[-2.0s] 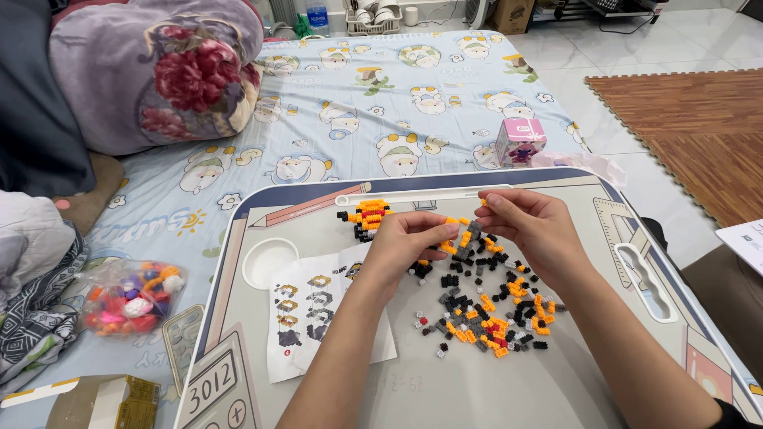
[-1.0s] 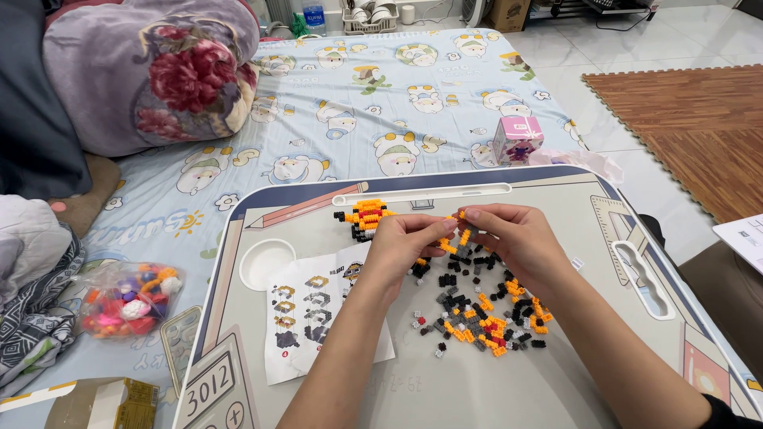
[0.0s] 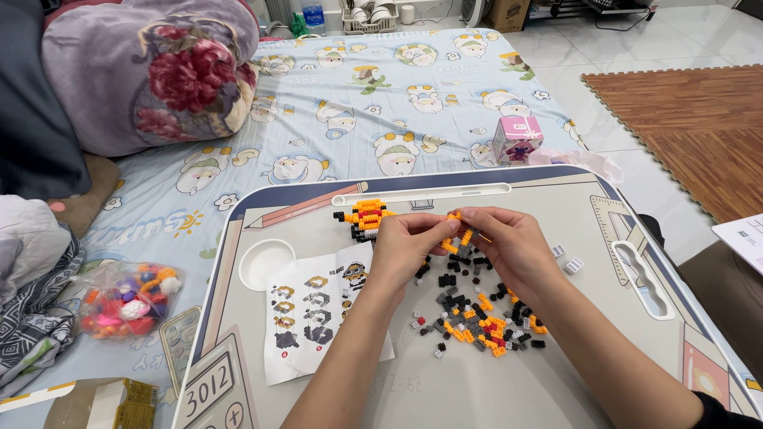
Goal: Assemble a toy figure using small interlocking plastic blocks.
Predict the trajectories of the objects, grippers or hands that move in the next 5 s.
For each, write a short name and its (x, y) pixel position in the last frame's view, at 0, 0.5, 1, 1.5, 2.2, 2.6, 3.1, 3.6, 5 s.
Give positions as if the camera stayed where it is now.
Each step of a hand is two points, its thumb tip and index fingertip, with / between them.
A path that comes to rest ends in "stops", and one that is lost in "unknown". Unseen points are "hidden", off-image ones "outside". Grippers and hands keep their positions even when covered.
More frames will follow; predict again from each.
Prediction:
yellow and gray block ring assembly: (455, 236) (456, 235) (457, 236) (457, 236) (451, 243) (451, 243) (444, 240) stops
left hand: (463, 224)/(455, 217) (462, 224)/(456, 217) (461, 224)/(456, 216) (463, 224)/(457, 216) (458, 220)/(455, 224) (457, 226)/(454, 226) (449, 222)/(448, 220) stops
right hand: (464, 212)/(456, 214) (463, 210)/(455, 209) (462, 210)/(456, 209) (462, 210)/(456, 210) (469, 234)/(466, 219) (466, 239)/(466, 221) (479, 231)/(475, 215) (490, 252)/(489, 242) (479, 226)/(476, 217)

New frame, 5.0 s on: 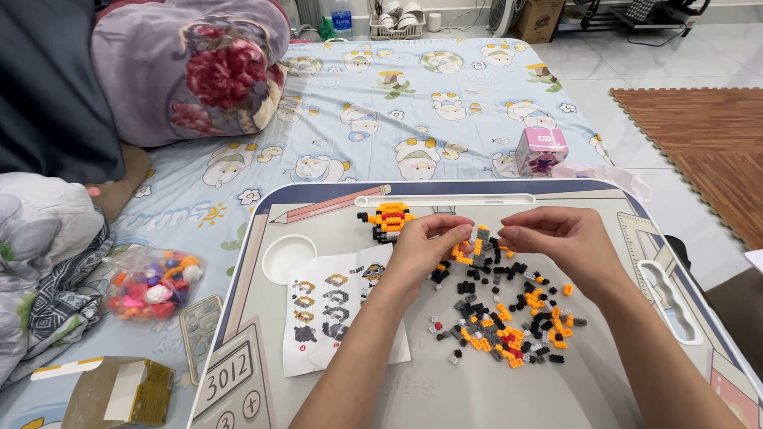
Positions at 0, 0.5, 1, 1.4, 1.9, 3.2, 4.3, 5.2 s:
left hand: (471, 228)/(473, 225) (477, 239)/(475, 230) stops
right hand: (505, 233)/(502, 225) (495, 237)/(492, 224) (482, 235)/(477, 224) (483, 234)/(479, 223) (484, 237)/(482, 223) stops

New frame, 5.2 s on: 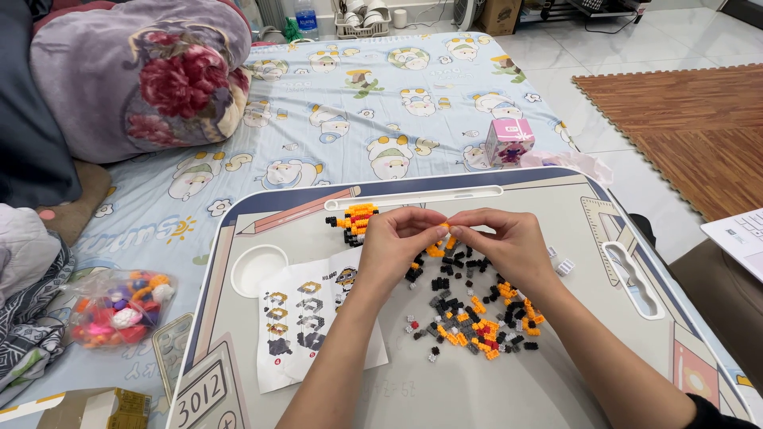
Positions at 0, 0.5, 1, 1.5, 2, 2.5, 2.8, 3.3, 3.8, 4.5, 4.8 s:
right hand: (452, 232)/(450, 221) (461, 220)/(454, 211) (468, 226)/(464, 203) (456, 224)/(452, 214) (456, 223)/(452, 214) (457, 223)/(453, 217) (456, 224)/(455, 216) (459, 227)/(457, 204) (457, 230)/(456, 217) (454, 222)/(450, 219) (454, 222)/(452, 217)

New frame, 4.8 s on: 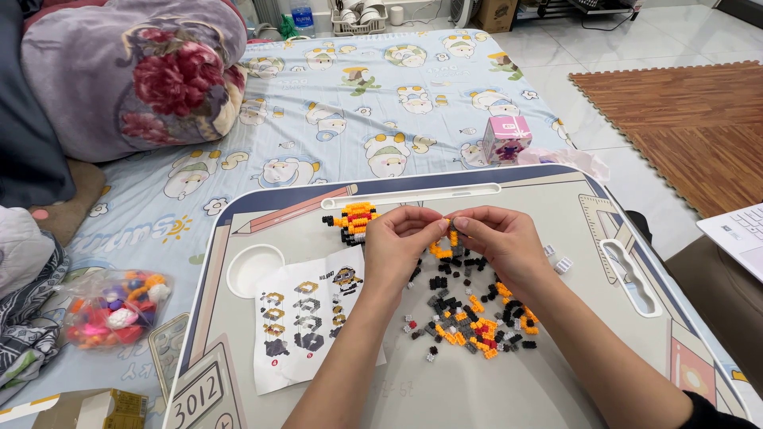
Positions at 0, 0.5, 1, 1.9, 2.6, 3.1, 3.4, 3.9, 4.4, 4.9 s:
left hand: (450, 226)/(440, 215) (449, 226)/(441, 213) (452, 235)/(447, 223) (451, 232)/(444, 218) (454, 235)/(454, 227) (453, 233)/(454, 239) (452, 234)/(451, 237) (456, 240)/(454, 241) (452, 235)/(457, 237) (449, 233)/(451, 236)
right hand: (451, 221)/(450, 216) (455, 221)/(453, 215) (455, 239)/(452, 228) (459, 235)/(456, 232) (464, 237)/(461, 246) (463, 246)/(460, 252) (458, 253)/(456, 257) (449, 283)/(436, 227) (448, 277)/(437, 222) (445, 269)/(440, 226)

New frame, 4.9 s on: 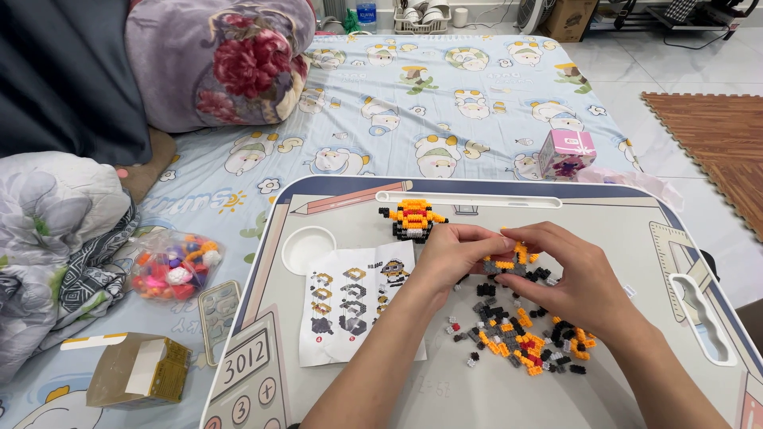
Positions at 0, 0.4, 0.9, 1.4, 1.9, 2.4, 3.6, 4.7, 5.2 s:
partly built yellow, red and black block figure: (412, 219) (412, 219) (412, 219) (412, 219) (412, 219) (412, 219) (412, 219) (412, 219) (449, 241)
left hand: (512, 242)/(512, 245) (513, 240)/(512, 246) (514, 241)/(512, 244) (515, 243)/(513, 244) (513, 227)/(520, 238) (513, 230)/(521, 239) (514, 231)/(522, 242) (390, 190)/(391, 195) (427, 216)/(431, 208)

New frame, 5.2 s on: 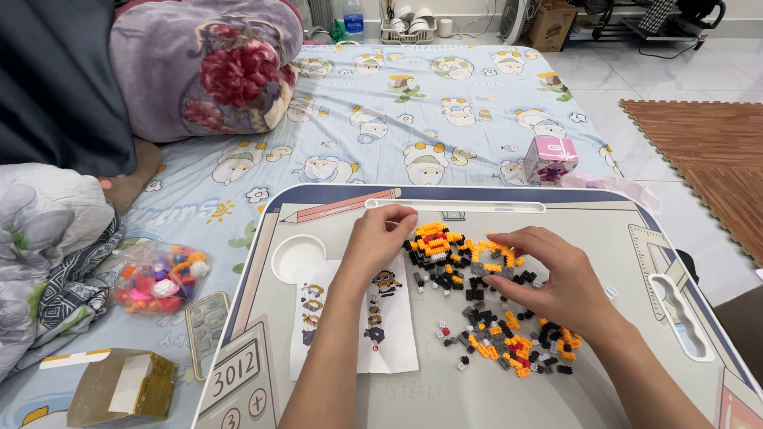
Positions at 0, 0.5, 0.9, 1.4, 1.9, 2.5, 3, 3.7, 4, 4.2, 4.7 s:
yellow and gray block ring assembly: (496, 259) (457, 252) (441, 245) (443, 240) (453, 241) stops
partly built yellow, red and black block figure: (433, 244) (432, 252) (428, 256) (424, 262) stops
left hand: (411, 220)/(416, 213) (422, 213)/(430, 219) (414, 225)/(421, 226) (413, 210)/(416, 208) (433, 200)/(438, 201) (418, 205)/(421, 209) (418, 212)/(423, 214) (410, 212)/(413, 214) (408, 213)/(411, 214) (410, 207)/(414, 211) (425, 229)/(432, 237)
right hand: (491, 279)/(491, 238) (459, 271)/(456, 232) (440, 261)/(439, 226) (442, 257)/(440, 222) (451, 261)/(448, 225) stops

